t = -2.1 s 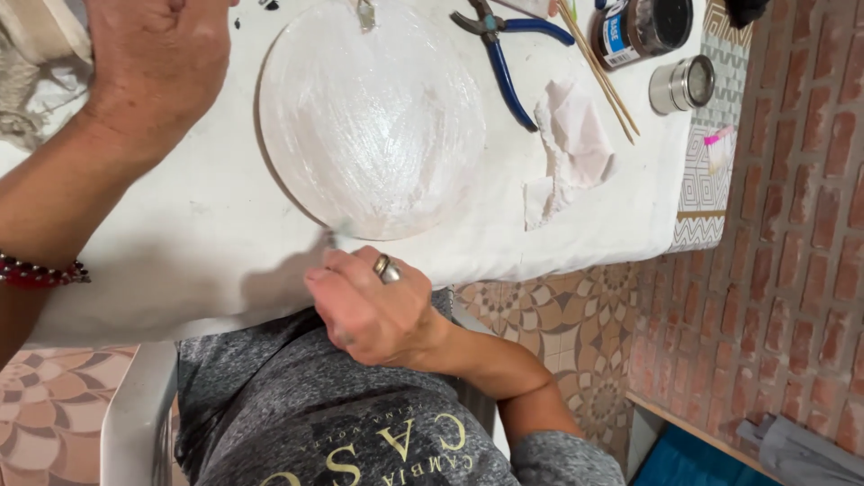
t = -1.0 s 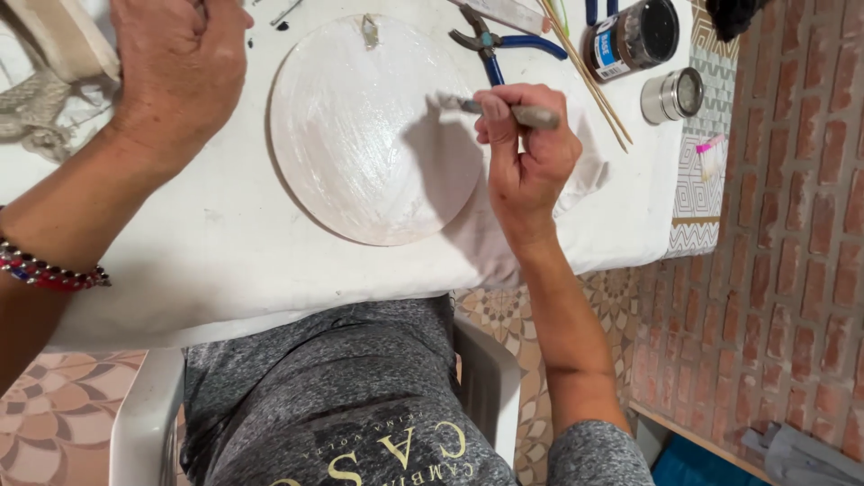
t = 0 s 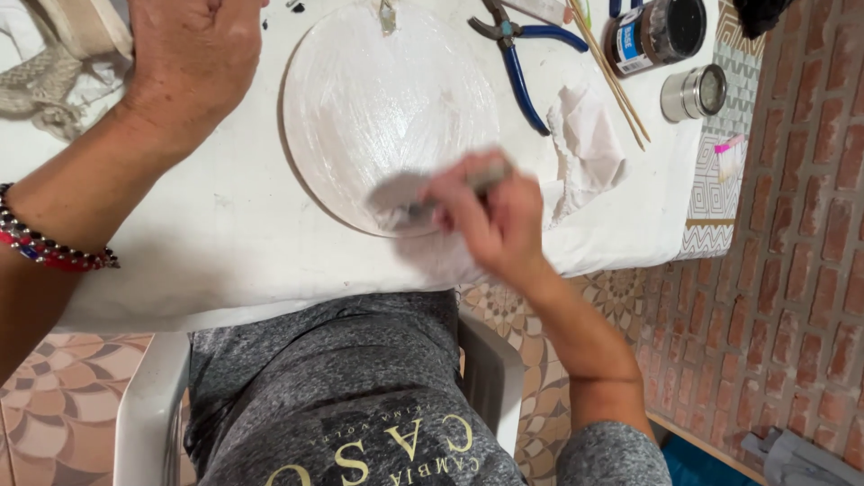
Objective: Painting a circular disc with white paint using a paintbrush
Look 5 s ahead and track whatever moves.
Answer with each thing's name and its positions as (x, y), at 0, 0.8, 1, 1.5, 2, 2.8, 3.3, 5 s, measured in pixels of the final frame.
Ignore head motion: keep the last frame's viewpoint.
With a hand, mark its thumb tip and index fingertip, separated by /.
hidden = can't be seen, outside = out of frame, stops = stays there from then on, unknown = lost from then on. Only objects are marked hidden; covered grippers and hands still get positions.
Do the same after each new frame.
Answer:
wooden-handled paintbrush: (448, 197) (532, 68) (550, 40) outside outside (476, 60) (501, 113) (503, 143)
left hand: outside/(204, 25) outside outside outside outside outside outside outside
right hand: (439, 184)/(432, 189) (544, 55)/(524, 66) outside outside outside (488, 69)/(494, 67) (498, 110)/(491, 117) (502, 166)/(501, 152)

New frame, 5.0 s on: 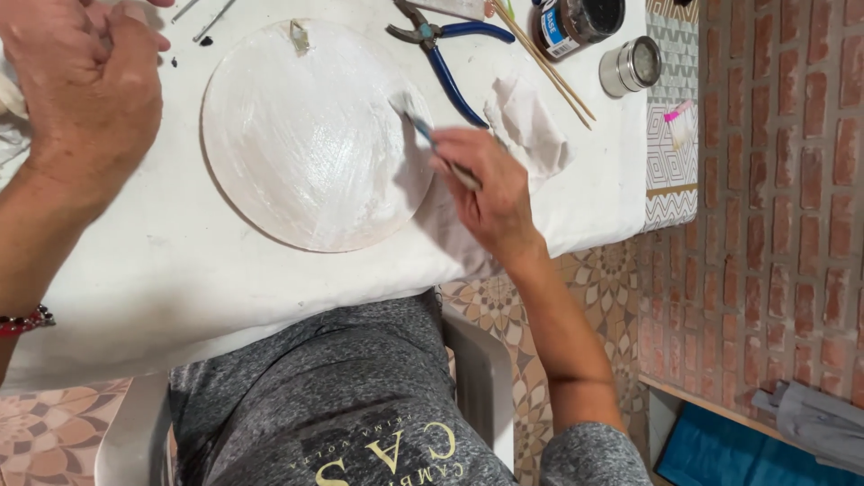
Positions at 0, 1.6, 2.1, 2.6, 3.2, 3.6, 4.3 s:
wooden-handled paintbrush: (436, 143) (379, 241) (460, 181) (460, 124) (439, 136) (432, 88) (426, 124)
right hand: (438, 166)/(437, 152) (380, 221)/(403, 234) (455, 191)/(452, 173) (462, 127)/(448, 127) (428, 133)/(417, 138) (444, 85)/(428, 100) (410, 126)/(406, 130)

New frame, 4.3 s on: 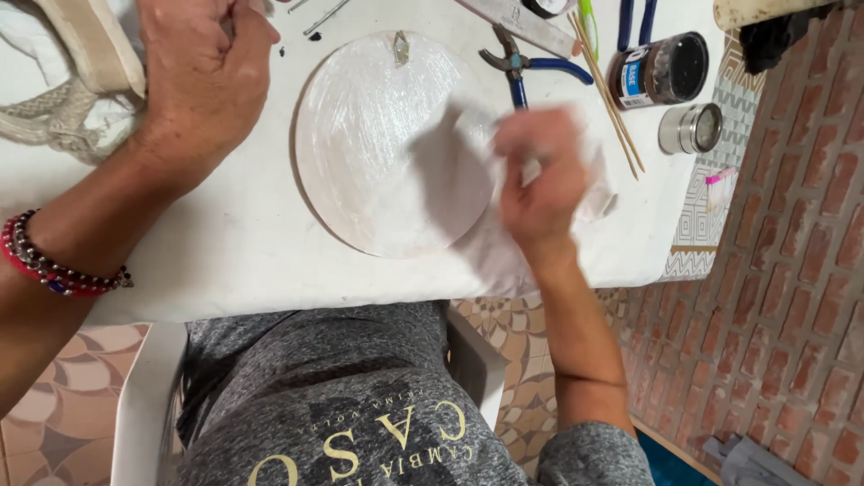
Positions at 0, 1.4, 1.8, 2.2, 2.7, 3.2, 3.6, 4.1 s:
wooden-handled paintbrush: (510, 151) (479, 272) (466, 285) (544, 230) (563, 222) (582, 105) (555, 121) (611, 69)
left hand: (232, 10)/(248, 43) outside/(235, 51) (221, 2)/(243, 46) outside/(246, 43) (215, 1)/(246, 37) (230, 2)/outside (227, 0)/outside outside
right hand: (495, 150)/(488, 151) (489, 264)/(475, 283) (485, 298)/(459, 299) (555, 239)/(538, 249) (569, 227)/(552, 238) (599, 106)/(575, 113) (572, 107)/(554, 117) (619, 77)/(619, 69)

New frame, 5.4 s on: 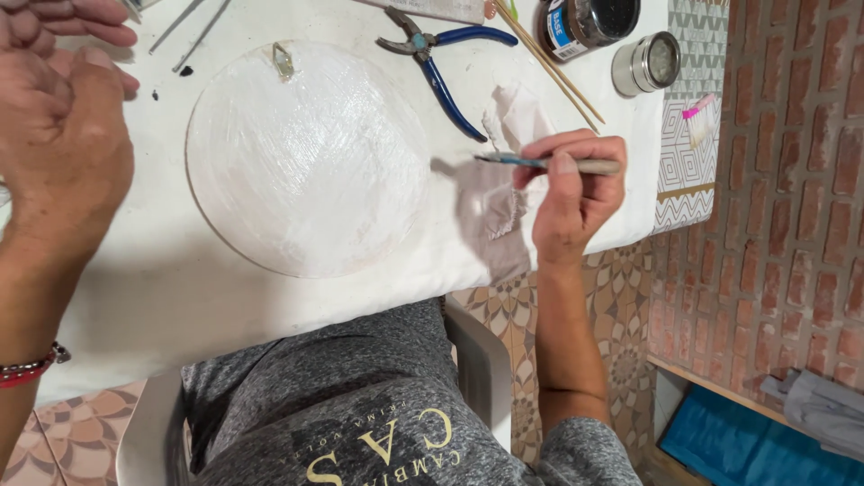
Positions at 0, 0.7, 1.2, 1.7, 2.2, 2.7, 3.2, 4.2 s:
wooden-handled paintbrush: (547, 163) (495, 146) (456, 73) (361, 30) outside outside outside outside
left hand: (88, 66)/(94, 15) (89, 64)/(85, 18) (88, 63)/(92, 22) (183, 96)/(149, 41) (193, 103)/(163, 46) (184, 102)/(161, 47) (175, 101)/(160, 48) (196, 81)/(192, 28)
right hand: (555, 154)/(556, 160) (506, 145)/(510, 142) (456, 60)/(462, 65) (378, 22)/(396, 12) outside outside outside outside

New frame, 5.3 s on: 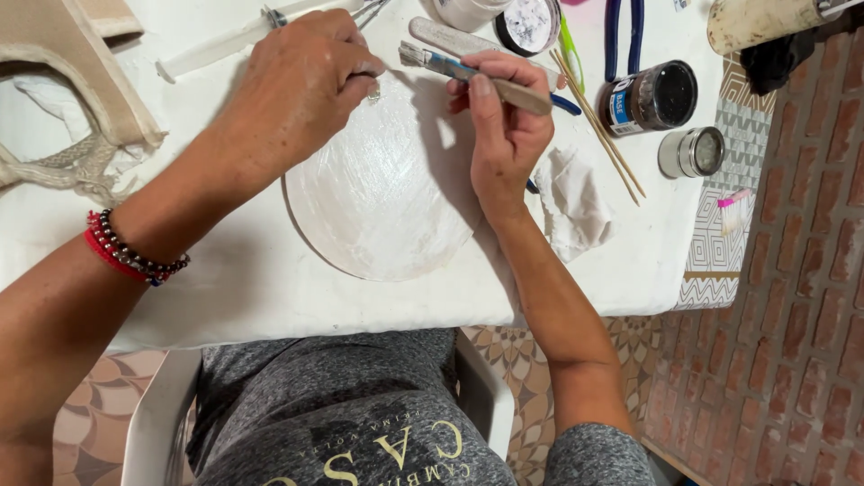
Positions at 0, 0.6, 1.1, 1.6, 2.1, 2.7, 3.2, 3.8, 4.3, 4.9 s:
wooden-handled paintbrush: (475, 77) (443, 74) (463, 73) (471, 83) (492, 94) (458, 78) (548, 170) (430, 153) (406, 154) (370, 137)
left hand: (372, 75)/(378, 75) (374, 88)/(362, 32) (372, 91)/(353, 19) (371, 86)/(351, 16) (370, 87)/(341, 17) (372, 88)/(340, 11) (368, 87)/(337, 14) (335, 39)/(332, 5) (311, 50)/outside (289, 16)/outside
right hand: (485, 80)/(482, 74) (449, 71)/(450, 69) (457, 73)/(458, 68) (467, 69)/(464, 72) (487, 83)/(490, 85) (464, 69)/(466, 74) (538, 156)/(545, 159) (416, 135)/(428, 154) (391, 139)/(403, 162) (359, 138)/(366, 143)

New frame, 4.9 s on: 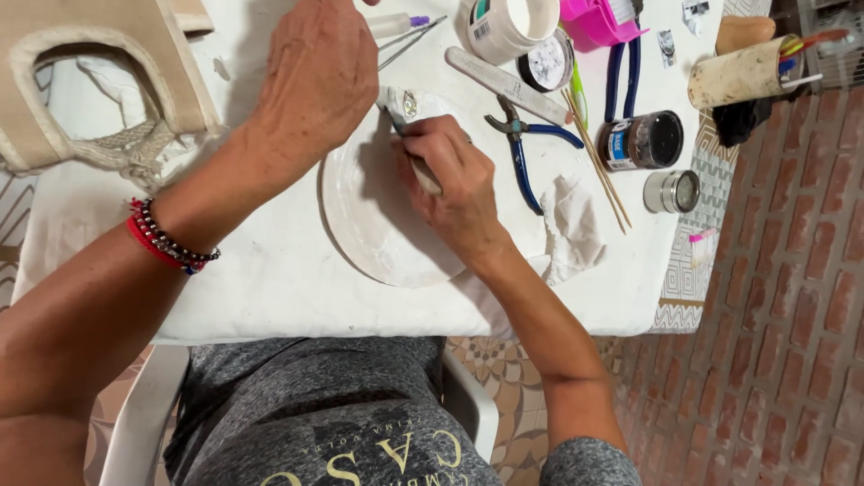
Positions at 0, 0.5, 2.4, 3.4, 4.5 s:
wooden-handled paintbrush: (412, 149) (412, 154) (450, 280) (567, 49) (575, 60)
left hand: (346, 31)/(365, 9) (337, 33)/(343, 57) unknown
right hand: (401, 149)/(408, 154) (404, 148)/(410, 153) (430, 284)/(430, 272) (549, 48)/(558, 31) (607, 210)/(668, 179)

